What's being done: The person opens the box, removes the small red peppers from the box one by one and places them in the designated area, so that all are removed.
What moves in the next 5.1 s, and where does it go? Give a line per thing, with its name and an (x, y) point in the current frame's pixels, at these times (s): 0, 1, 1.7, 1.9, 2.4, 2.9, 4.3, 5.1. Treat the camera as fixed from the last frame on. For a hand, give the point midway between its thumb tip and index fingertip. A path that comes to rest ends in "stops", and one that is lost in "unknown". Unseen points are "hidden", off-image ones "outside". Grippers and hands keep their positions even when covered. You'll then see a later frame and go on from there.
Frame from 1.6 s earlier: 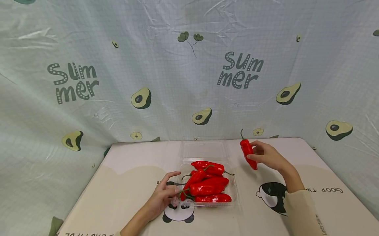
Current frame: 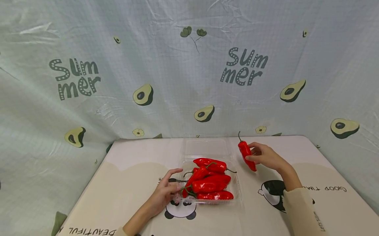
small red pepper: (246, 155) (245, 156) (250, 154) (251, 155) (253, 157) (255, 159) stops
right hand: (243, 153) (241, 155) (245, 153) (246, 153) (249, 154) (251, 156) stops

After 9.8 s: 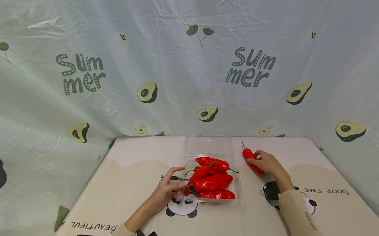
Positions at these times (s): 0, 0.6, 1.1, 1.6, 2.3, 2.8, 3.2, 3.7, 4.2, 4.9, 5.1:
right hand: (249, 159) (250, 159) (249, 159) (249, 159) (251, 160) (250, 158) (250, 157) (251, 158) (255, 152) (251, 154) (250, 155)

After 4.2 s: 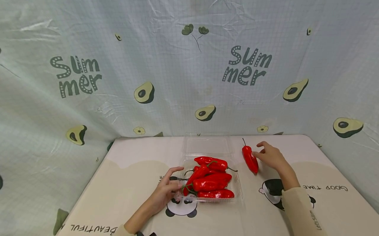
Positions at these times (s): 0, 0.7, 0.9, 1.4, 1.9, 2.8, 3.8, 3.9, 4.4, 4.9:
right hand: (253, 151) (249, 153) (249, 154) (248, 154) (248, 153) (242, 150) (236, 153) (235, 153) (231, 153) (225, 156)

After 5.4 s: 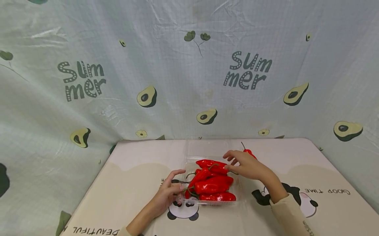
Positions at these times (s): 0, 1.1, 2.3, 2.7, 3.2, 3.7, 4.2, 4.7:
right hand: (222, 164) (218, 167) (216, 170) (215, 171) (215, 171) (216, 171) (216, 169) (219, 165)

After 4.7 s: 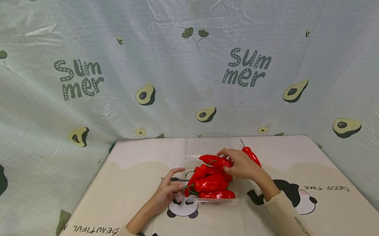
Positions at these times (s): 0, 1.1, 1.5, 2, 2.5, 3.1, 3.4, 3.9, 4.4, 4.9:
small red pepper: (216, 161) (220, 155) (220, 154) (219, 155) (217, 157) (216, 158) (218, 156) (226, 150) (241, 147) (258, 144)
right hand: (218, 163) (223, 156) (223, 156) (222, 158) (220, 160) (219, 161) (221, 159) (229, 153) (241, 149) (256, 146)

